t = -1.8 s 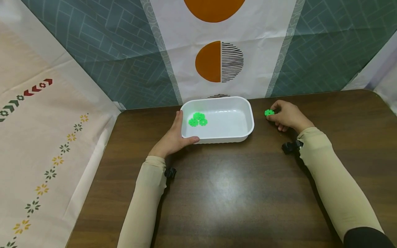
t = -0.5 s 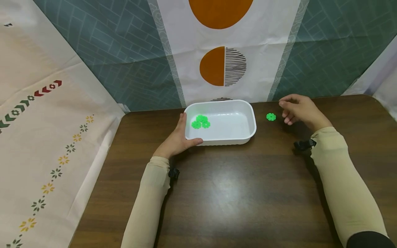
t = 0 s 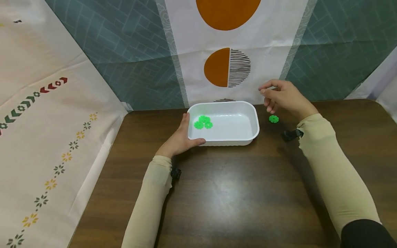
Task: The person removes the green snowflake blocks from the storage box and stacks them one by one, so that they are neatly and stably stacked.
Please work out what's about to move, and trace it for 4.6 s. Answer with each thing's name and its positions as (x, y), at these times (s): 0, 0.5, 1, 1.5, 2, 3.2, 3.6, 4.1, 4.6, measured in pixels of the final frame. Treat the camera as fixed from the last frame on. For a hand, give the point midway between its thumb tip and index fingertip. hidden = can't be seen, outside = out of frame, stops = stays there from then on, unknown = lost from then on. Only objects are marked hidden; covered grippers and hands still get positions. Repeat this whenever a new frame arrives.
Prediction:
green snowflake block: (203, 119) (203, 119) (203, 119) (203, 119) (205, 119) (211, 97) (229, 88) (250, 96) (274, 93)
right hand: (258, 91) (228, 93) (202, 109) (200, 120) (202, 121) (209, 97) (225, 87) (248, 96) (271, 93)

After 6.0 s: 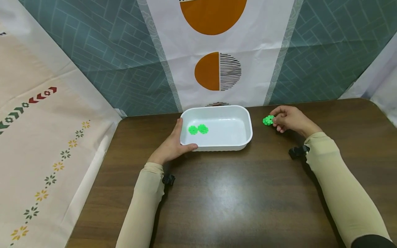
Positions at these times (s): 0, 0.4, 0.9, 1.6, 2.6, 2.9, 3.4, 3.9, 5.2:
right hand: (271, 117) (268, 117) (267, 116) (267, 117) (267, 117) (266, 117) (267, 117) (269, 115) (209, 93)

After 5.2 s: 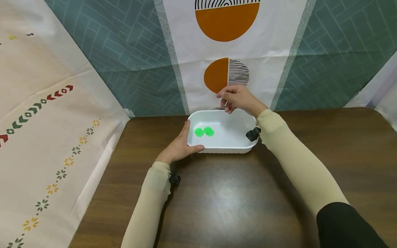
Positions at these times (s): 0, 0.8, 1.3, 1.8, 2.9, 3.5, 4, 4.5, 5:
green snowflake block: (208, 131) (208, 131) (208, 129) (204, 126) (221, 101) (238, 103) (260, 108) (274, 116) (274, 121)
right hand: (217, 96) (204, 129) (205, 130) (203, 125) (217, 99) (237, 100) (259, 106) (275, 114) (275, 119)

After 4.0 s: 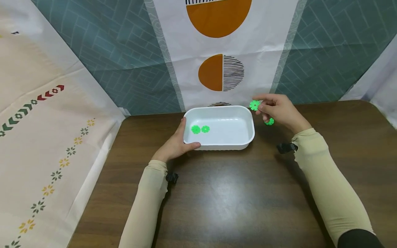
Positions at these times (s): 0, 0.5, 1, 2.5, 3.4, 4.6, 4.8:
green snowflake block: (255, 105) (270, 113) (270, 117) (269, 120) stops
right hand: (254, 103) (271, 111) (271, 115) (269, 118) (269, 119) (271, 113) (268, 107)

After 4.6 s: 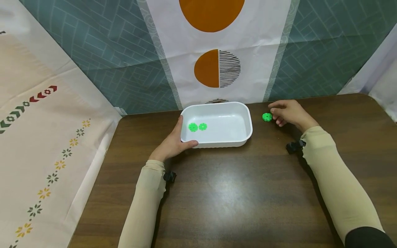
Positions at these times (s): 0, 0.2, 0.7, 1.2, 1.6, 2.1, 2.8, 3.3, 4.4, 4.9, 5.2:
green snowflake block: (203, 127) (203, 127) (203, 127) (203, 127) (203, 127) (203, 127) (203, 127) (201, 126) (201, 115) (206, 111) (211, 106)
right hand: (268, 109) (265, 103) (241, 94) (221, 93) (206, 98) (199, 118) (198, 127) (199, 129) (199, 118) (204, 113) (209, 109)

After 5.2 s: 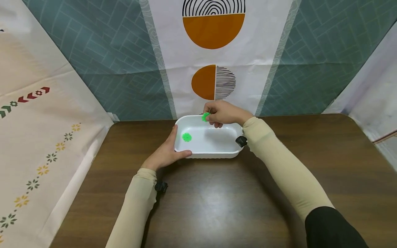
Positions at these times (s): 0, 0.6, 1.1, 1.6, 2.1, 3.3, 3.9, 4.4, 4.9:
green snowflake block: (207, 116) (224, 114) (246, 116) (263, 121) (273, 124) (260, 130) stops
right hand: (205, 119) (222, 117) (242, 114) (260, 120) (271, 123) (260, 129) stops

